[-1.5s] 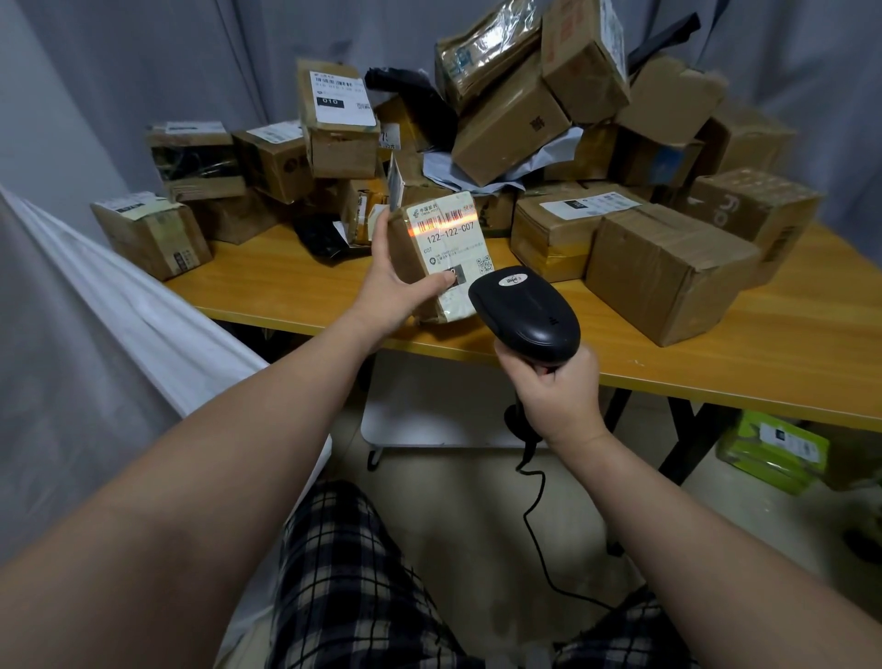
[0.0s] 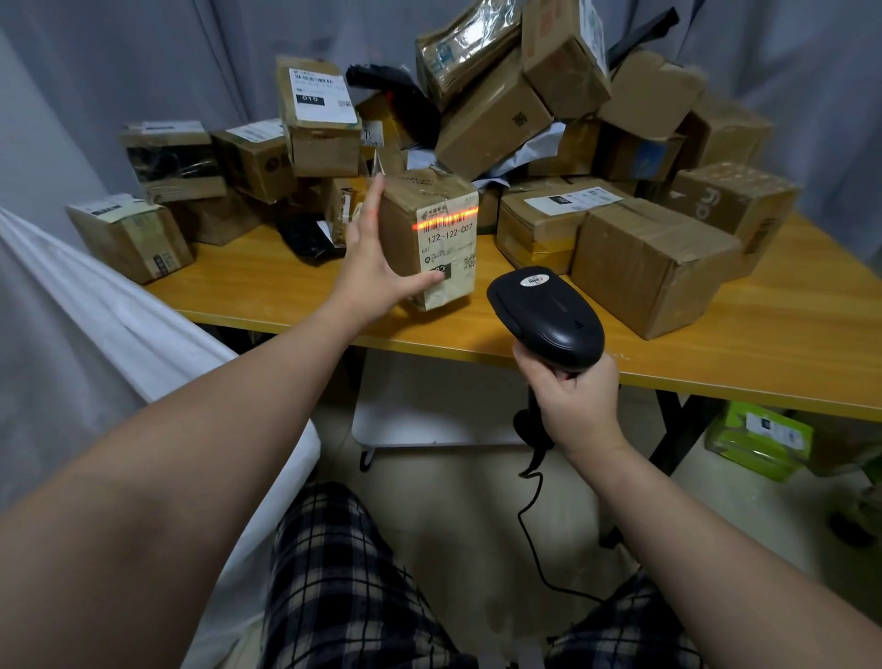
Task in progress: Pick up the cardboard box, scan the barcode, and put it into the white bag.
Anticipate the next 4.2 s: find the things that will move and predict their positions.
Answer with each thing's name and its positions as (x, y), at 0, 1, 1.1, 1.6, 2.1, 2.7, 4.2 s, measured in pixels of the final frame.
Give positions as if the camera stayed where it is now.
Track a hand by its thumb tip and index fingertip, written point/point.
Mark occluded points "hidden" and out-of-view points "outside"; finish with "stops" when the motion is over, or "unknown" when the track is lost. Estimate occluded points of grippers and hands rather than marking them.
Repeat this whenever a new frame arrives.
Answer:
black barcode scanner: (547, 324) (405, 258) (345, 276) (150, 393) (166, 475) (265, 320) (481, 179)
small cardboard box with pale 122 label: (427, 239) (333, 267) (279, 297) (98, 434) (102, 594) hidden hidden
tall cardboard box with 010 label: (320, 117) (320, 117) (320, 117) (320, 117) (320, 117) (320, 117) (385, 184)
left hand: (439, 275)/(377, 172) (356, 285)/(256, 211) (307, 312)/(196, 243) (119, 445)/(36, 402) (138, 588)/(65, 581) (215, 349)/(194, 326) (421, 250)/(334, 171)
right hand: (513, 342)/(526, 317) (376, 283)/(415, 306) (317, 306)/(356, 331) (141, 419)/(163, 418) (157, 485)/(186, 483) (254, 344)/(277, 353) (432, 186)/(441, 176)

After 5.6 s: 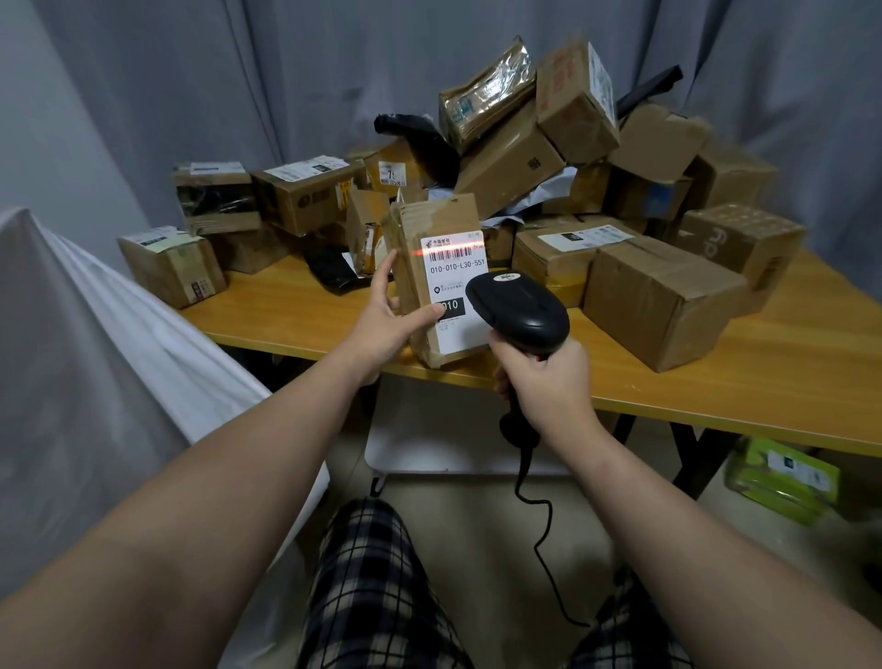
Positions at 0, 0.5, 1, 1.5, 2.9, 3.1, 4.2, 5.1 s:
black barcode scanner: (520, 316) (531, 339) (516, 321) (294, 368) (315, 354) (425, 312) (471, 255) (486, 318)
tall cardboard box with 010 label: (441, 279) (442, 279) (438, 274) (194, 357) (174, 491) stops
cardboard box with orange tape: (367, 228) (367, 228) (367, 228) (367, 228) (367, 228) (367, 228) (358, 218) (435, 285)
left hand: (441, 311)/(397, 250) (442, 309)/(397, 249) (444, 315)/(392, 243) (226, 407)/(127, 354) (256, 364)/(230, 350) (355, 325)/(329, 306) (362, 231)/(324, 192) (424, 324)/(395, 272)
right hand: (489, 335)/(495, 346) (501, 360)/(506, 359) (485, 345)/(492, 341) (278, 400)/(291, 402) (300, 381)/(322, 387) (402, 336)/(419, 339) (449, 263)/(451, 266) (459, 332)/(470, 328)

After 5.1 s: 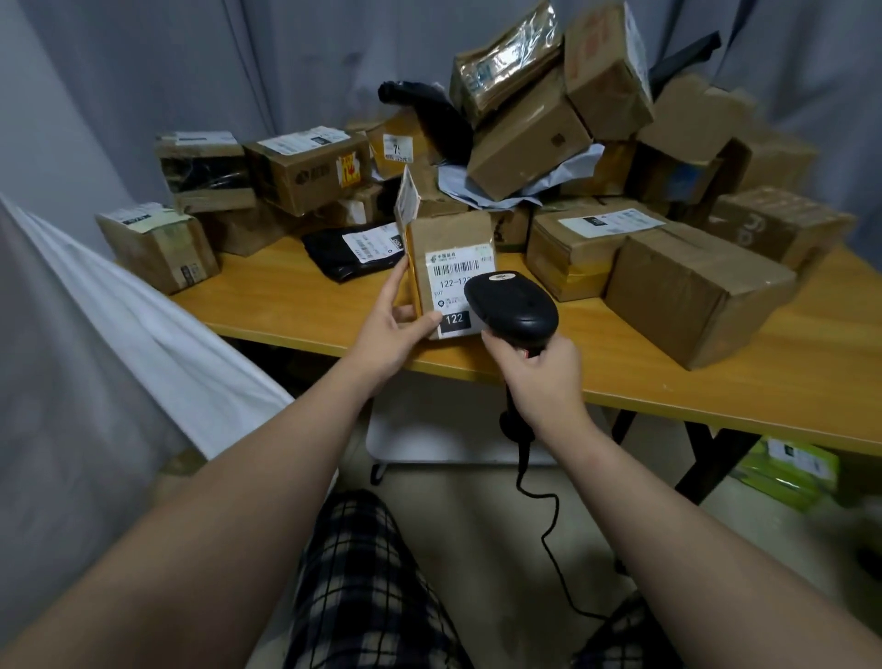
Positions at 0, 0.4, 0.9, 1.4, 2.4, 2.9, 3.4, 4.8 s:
black barcode scanner: (514, 313) (506, 322) (518, 340) (526, 356) (486, 343) (225, 388) (203, 435) (656, 106)
cardboard box with orange tape: (452, 273) (452, 273) (451, 272) (453, 272) (408, 275) (97, 420) (163, 478) hidden
left hand: (441, 316)/(408, 258) (442, 313)/(407, 255) (441, 315)/(402, 256) (440, 316)/(402, 259) (399, 330)/(355, 263) (103, 454)/(41, 428) (143, 515)/(124, 499) (530, 121)/(516, 61)
right hand: (483, 328)/(496, 324) (478, 341)/(487, 350) (490, 359)/(500, 362) (494, 378)/(505, 374) (453, 366)/(461, 352) (216, 417)/(244, 419) (207, 456)/(223, 454) (617, 120)/(621, 133)

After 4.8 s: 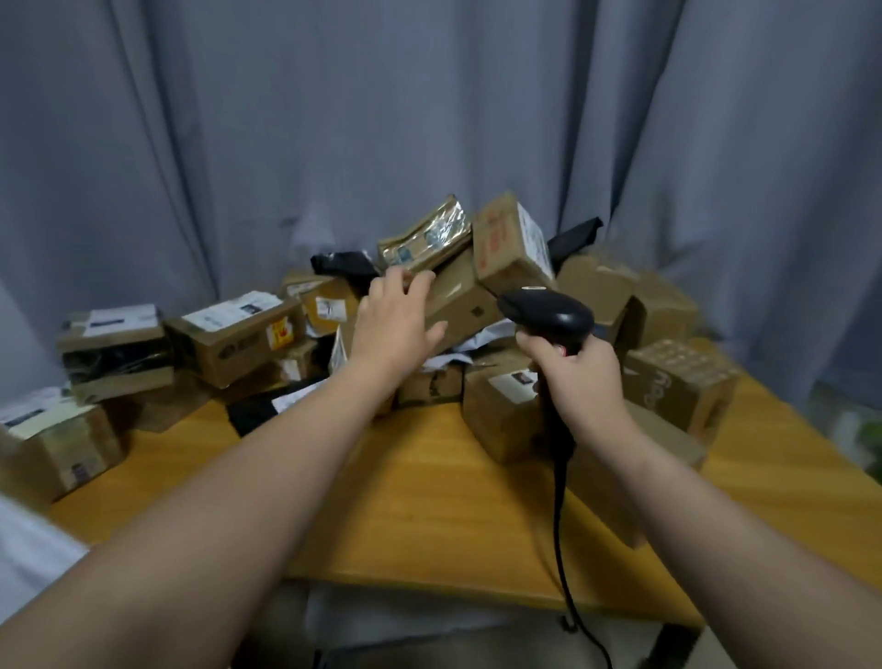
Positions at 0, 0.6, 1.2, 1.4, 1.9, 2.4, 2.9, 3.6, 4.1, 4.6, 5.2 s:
black barcode scanner: (550, 320) (559, 257) (563, 310) (528, 407) (494, 457) (494, 482) (489, 493) (481, 483) (493, 476) (493, 544) (504, 564)
flat cardboard box with shiny tape: (426, 237) (429, 228) (401, 307) (411, 403) (407, 463) (390, 489) (374, 467) (386, 503) (403, 468) stops
left hand: (445, 316)/(427, 266) (422, 258)/(395, 221) (384, 385)/(362, 327) (378, 492)/(380, 434) (417, 563)/(407, 458) (367, 594)/(371, 503) (325, 498)/(296, 474) (388, 452)/(327, 370) (388, 491)/(324, 420) (388, 484)/(329, 424) (386, 480)/(326, 422)
right hand: (518, 333)/(524, 338) (535, 253)/(552, 252) (532, 309)/(531, 313) (491, 410)/(497, 401) (460, 458)/(468, 448) (458, 488)/(463, 475) (446, 507)/(463, 476) (444, 517)/(455, 475) (458, 502)/(469, 461) (455, 570)/(464, 575) (466, 584)/(472, 593)

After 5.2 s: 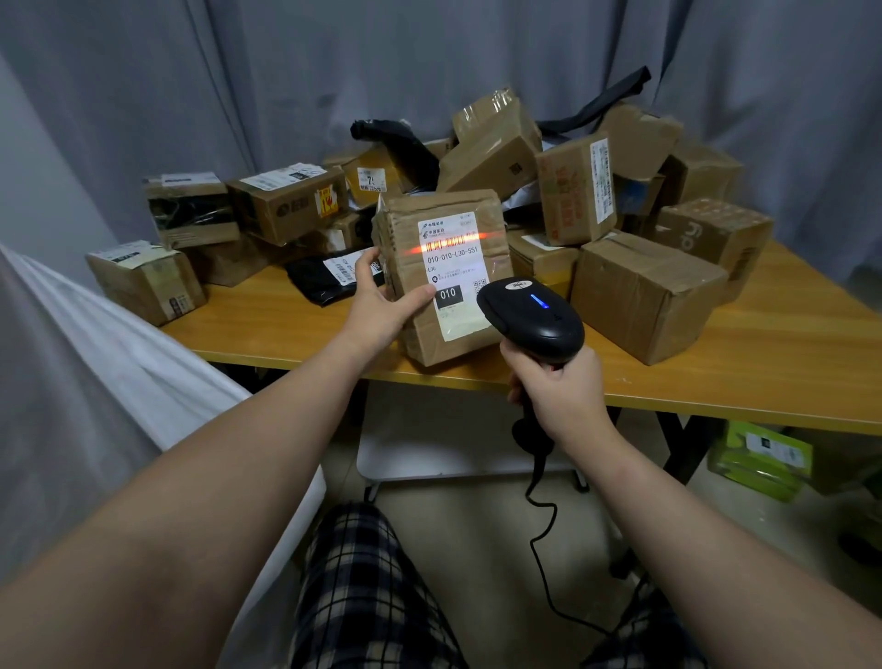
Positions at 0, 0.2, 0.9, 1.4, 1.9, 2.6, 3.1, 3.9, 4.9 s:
black barcode scanner: (532, 324) (523, 317) (190, 420) (231, 475) (236, 464) (253, 374) (344, 338) (649, 207) (565, 246)
flat cardboard box with shiny tape: (448, 276) (454, 281) (112, 449) (152, 518) (134, 642) (135, 497) (178, 575) hidden hidden
cardboard box with red print: (576, 189) (576, 189) (576, 189) (576, 189) (576, 189) (576, 189) (576, 189) (576, 189) (489, 266)
left hand: (432, 290)/(378, 247) (437, 295)/(384, 246) (130, 484)/(25, 453) (184, 549)/(159, 503) (177, 627)/(141, 620) (177, 502)/(137, 467) (267, 369)/(252, 320) (578, 212)/(516, 172) (469, 279)/(439, 241)
right hand: (500, 343)/(506, 342) (490, 339)/(496, 343) (173, 457)/(186, 450) (242, 495)/(255, 493) (247, 492)/(250, 484) (271, 412)/(278, 399) (335, 373)/(349, 375) (614, 213)/(618, 214) (533, 254)/(538, 245)

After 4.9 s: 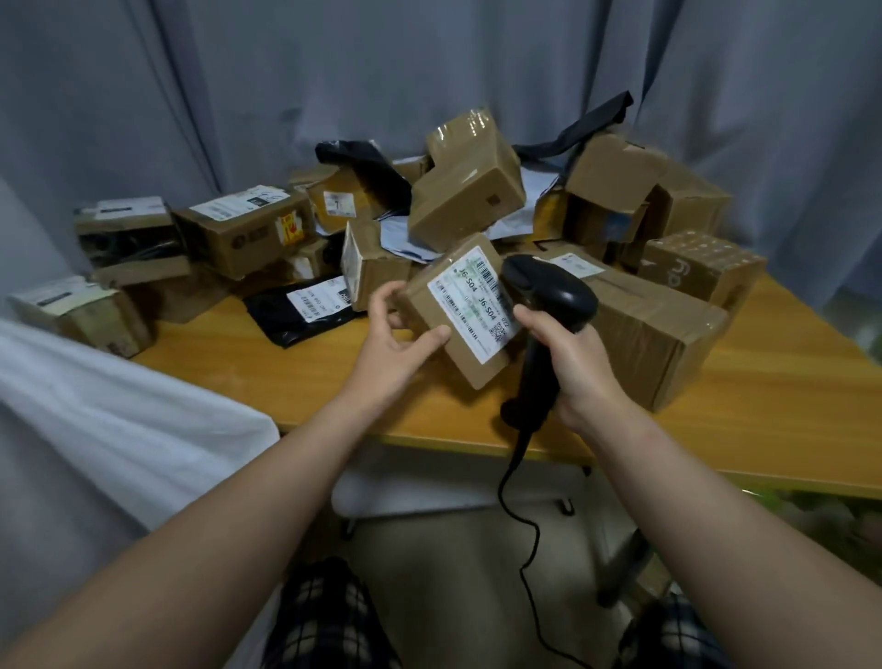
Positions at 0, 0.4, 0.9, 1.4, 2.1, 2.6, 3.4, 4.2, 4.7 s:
black barcode scanner: (549, 301) (499, 335) (460, 381) (457, 388) (473, 405) (466, 405) (109, 546) (243, 463) (480, 312)
cardboard box with red print: (466, 309) (404, 341) (398, 336) (399, 334) (398, 327) (393, 339) (40, 593) hidden hidden
left hand: (443, 332)/(410, 288) (379, 370)/(345, 320) (373, 370)/(331, 322) (377, 370)/(336, 321) (380, 363)/(338, 321) (370, 383)/(310, 345) (1, 634)/outside (152, 481)/(131, 462) (387, 327)/(374, 298)
right hand: (513, 309)/(519, 296) (460, 353)/(477, 327) (429, 399)/(439, 393) (425, 408)/(436, 418) (440, 427)/(450, 421) (432, 431)/(440, 415) (92, 581)/(126, 569) (229, 496)/(243, 493) (450, 318)/(458, 336)

